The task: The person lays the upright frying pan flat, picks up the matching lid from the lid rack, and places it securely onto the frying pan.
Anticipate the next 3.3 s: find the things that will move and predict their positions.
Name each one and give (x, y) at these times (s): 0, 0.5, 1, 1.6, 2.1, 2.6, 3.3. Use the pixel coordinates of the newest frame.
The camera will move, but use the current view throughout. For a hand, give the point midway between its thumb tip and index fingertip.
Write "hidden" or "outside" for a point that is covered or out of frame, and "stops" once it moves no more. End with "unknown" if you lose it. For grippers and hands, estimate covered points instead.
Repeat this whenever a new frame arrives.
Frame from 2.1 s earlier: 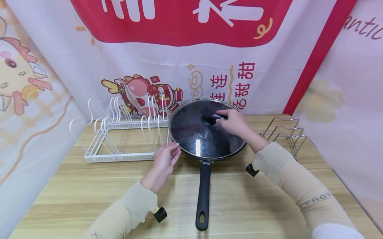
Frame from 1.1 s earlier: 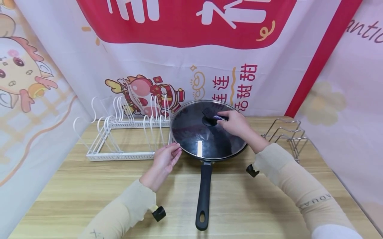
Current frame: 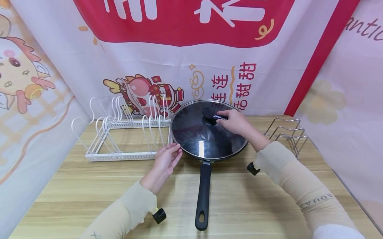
right hand: (214, 117) (214, 117) (215, 117) (214, 117) (216, 118) (219, 119) (225, 121)

